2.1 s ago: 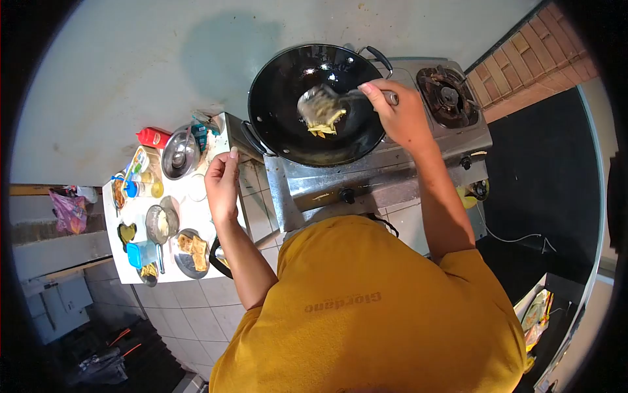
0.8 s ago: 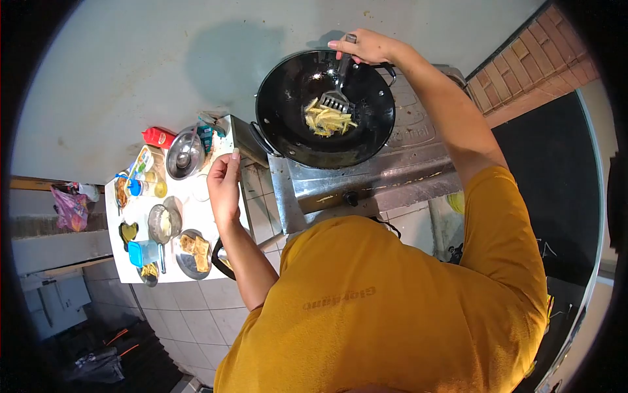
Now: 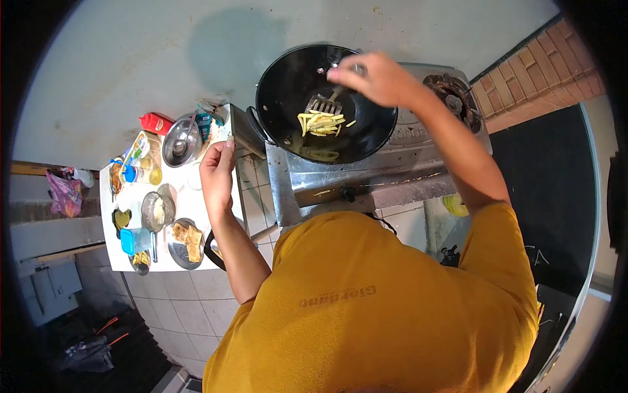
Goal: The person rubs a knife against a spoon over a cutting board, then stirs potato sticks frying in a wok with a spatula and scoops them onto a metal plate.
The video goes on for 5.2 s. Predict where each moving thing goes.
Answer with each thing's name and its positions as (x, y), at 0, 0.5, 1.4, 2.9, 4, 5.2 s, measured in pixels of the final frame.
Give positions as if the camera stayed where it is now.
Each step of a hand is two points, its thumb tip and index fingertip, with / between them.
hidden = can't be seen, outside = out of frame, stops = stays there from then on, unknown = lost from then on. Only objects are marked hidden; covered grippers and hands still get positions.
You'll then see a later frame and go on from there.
slotted metal spatula: (334, 95) (352, 146) (362, 124) (348, 126) (353, 108) (334, 95)
bunch of fried potato sticks: (321, 123) (330, 144) (332, 136) (310, 133) (316, 132) (300, 118)
left hand: (229, 142)/(235, 148) (232, 144)/(237, 148) (228, 148)/(234, 152) (235, 151)/(240, 156) (251, 115)/(251, 127) (253, 113)/(252, 128)
right hand: (335, 76)/(344, 77) (374, 197)/(367, 172) (406, 129)/(398, 131) (387, 109)/(384, 120) (370, 64)/(371, 79) (366, 59)/(357, 75)

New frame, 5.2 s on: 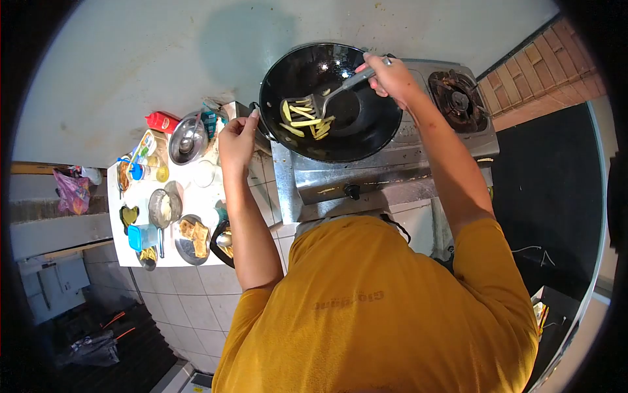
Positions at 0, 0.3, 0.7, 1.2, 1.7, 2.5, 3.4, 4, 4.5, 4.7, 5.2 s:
slotted metal spatula: (336, 92) (380, 100) (360, 110) (351, 101) (348, 91) (342, 92) (333, 96) (330, 96) (354, 57) (368, 70) (384, 60)
bunch of fried potato sticks: (302, 116) (316, 113) (323, 125) (313, 104) (312, 95) (307, 102) (294, 108) (299, 103) (311, 61) (331, 72) (342, 52)
left hand: (255, 112)/(255, 126) (254, 115)/(255, 128) (257, 114)/(255, 127) (256, 116)/(255, 130) (257, 112)/(257, 129) (256, 114)/(258, 132) (255, 114)/(256, 129) (254, 117)/(256, 131) (251, 120)/(256, 130) (249, 123)/(256, 130) (231, 129)/(239, 145)
right hand: (367, 56)/(359, 72) (405, 51)/(401, 67) (378, 57)/(381, 78) (384, 69)/(380, 84) (382, 63)/(376, 75) (377, 63)/(370, 79) (369, 61)/(361, 76) (365, 61)/(358, 75) (415, 27)/(398, 39) (428, 47)/(410, 58) (460, 54)/(438, 61)

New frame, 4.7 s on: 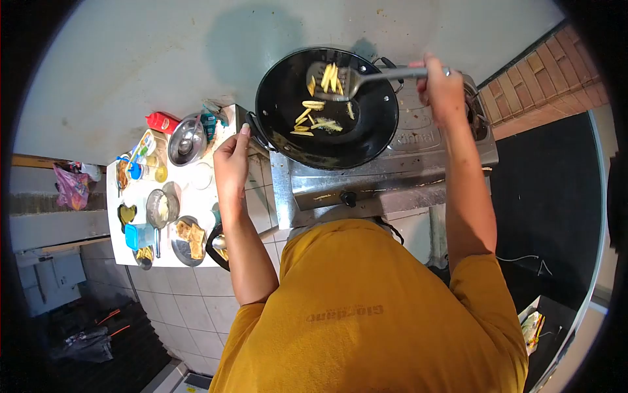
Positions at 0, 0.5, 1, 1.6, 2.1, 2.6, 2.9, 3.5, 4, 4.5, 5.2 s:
slotted metal spatula: (367, 78) (383, 68) (410, 26) (425, 22) (417, 59) (425, 95) (455, 64) (433, 72) (426, 69) (424, 57) (428, 45)
bunch of fried potato sticks: (330, 79) (341, 59) (366, 5) (378, 5) (380, 50) (394, 93) (429, 50) (395, 49) (379, 41) (380, 36) (378, 24)
left hand: (246, 128)/(253, 135) (228, 133)/(236, 149) (232, 136)/(238, 157) (250, 158)/(258, 182) (278, 233)/(289, 249) (313, 275)/(321, 286) (307, 264)/(314, 275) (254, 245)/(261, 258) (233, 238)/(238, 248) (251, 221)/(255, 232) (279, 230)/(286, 238)
right hand: (428, 55)/(410, 65) (461, 62)/(438, 69) (517, 49)/(488, 41) (520, 38)/(490, 35) (502, 56)/(475, 60) (483, 78)/(462, 83) (520, 71)/(495, 73) (514, 96)/(484, 89) (535, 114)/(492, 102) (519, 79)/(480, 80) (520, 59)/(481, 62)

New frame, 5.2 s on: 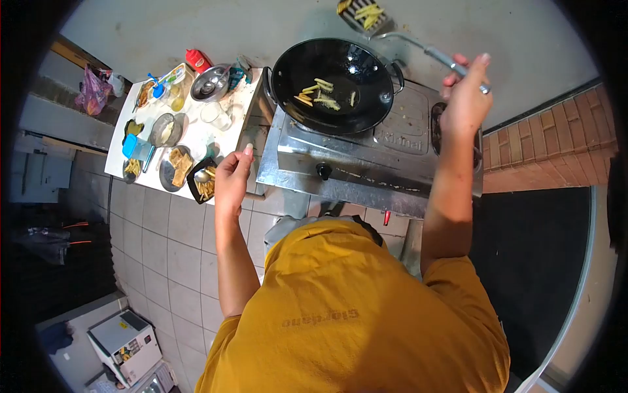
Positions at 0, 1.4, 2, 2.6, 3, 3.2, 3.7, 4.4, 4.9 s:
slotted metal spatula: (404, 36) (245, 70) (163, 108) (167, 96) (291, 63) (370, 49) (355, 53) (409, 47) (376, 74)
round metal plate of fries: (132, 169) (132, 169) (132, 164) (100, 170) (160, 126) (234, 102) (312, 81) (297, 74) (235, 89)
bunch of fried potato sticks: (368, 15) (224, 69) (162, 103) (163, 89) (267, 57) (339, 36) (330, 67) (317, 63) (251, 75)
left hand: (249, 150)/(253, 162) (150, 187)/(162, 191) (132, 180)/(138, 183) (93, 189)/(98, 191) (133, 144)/(140, 146) (193, 111)/(201, 117) (270, 76)/(272, 92) (250, 74)/(257, 86) (193, 100)/(200, 101)
right hand: (485, 57)/(452, 59) (302, 22)/(294, 47) (140, 97)/(156, 103) (150, 81)/(169, 92) (366, 27)/(346, 55) (467, 44)/(433, 58) (385, 118)/(384, 109) (448, 85)/(438, 84) (389, 41)/(397, 57)

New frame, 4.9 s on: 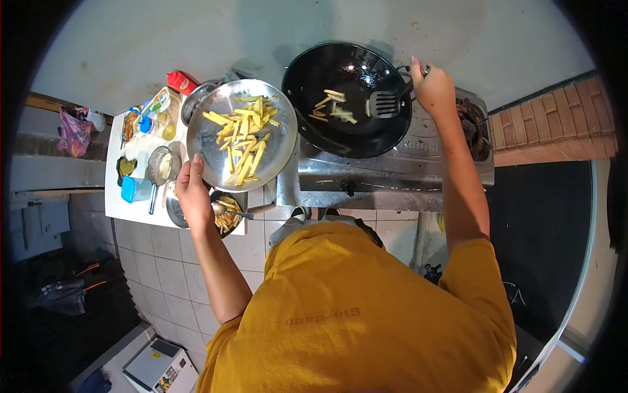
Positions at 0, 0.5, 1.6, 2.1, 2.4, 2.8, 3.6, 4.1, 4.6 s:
slotted metal spatula: (396, 97) (369, 73) (387, 64) (360, 75) (351, 79) (342, 88) (338, 86) (340, 89) (347, 92)
round metal plate of fries: (241, 136) (229, 142) (277, 176) (270, 181) stops
bunch of fried potato sticks: (255, 114) (245, 126) (269, 158) (270, 164) (270, 165) (271, 165) (275, 166) (271, 165) (268, 164)
bunch of fried potato sticks: (333, 107) (333, 107) (333, 107) (343, 114) (337, 117) (333, 122) (319, 121) stops
left hand: (196, 158)/(203, 156) (194, 166)/(200, 164) (239, 215)/(246, 213) (236, 215)/(246, 214) (235, 212)/(246, 215) (234, 211)/(245, 213) stops
right hand: (410, 59)/(417, 76) (383, 64)/(390, 68) (399, 46)/(399, 49) (356, 36)/(364, 49) (351, 39)/(358, 52) (339, 50)/(349, 63) (350, 37)/(350, 55) (357, 40)/(355, 58) (363, 45)/(361, 63)

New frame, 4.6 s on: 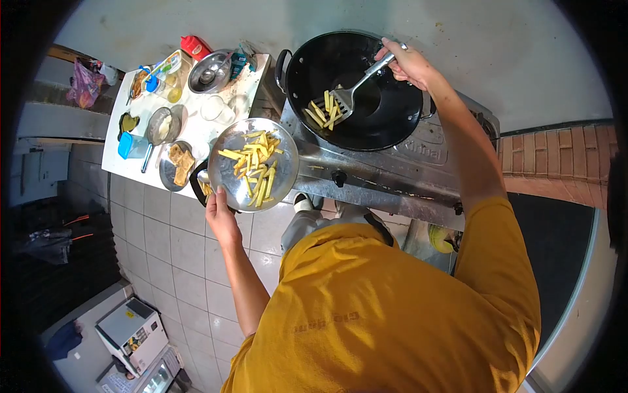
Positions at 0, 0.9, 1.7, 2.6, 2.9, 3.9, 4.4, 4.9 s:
slotted metal spatula: (357, 86) (363, 90) (434, 87) (460, 97) (442, 99) (437, 116) (488, 93) (493, 77)
bunch of fried potato sticks: (261, 146) (265, 140) (274, 135) stops
bunch of fried potato sticks: (324, 112) (329, 112) (387, 86) (414, 82) (398, 83) (396, 92) (441, 62) (441, 56)
right hand: (384, 41)/(378, 59) (397, 46)/(388, 64) (517, 87)/(489, 87) (549, 131)/(522, 120) (521, 120)/(495, 114) (510, 144)/(487, 137) (571, 167)/(550, 144) (578, 153)/(556, 128)

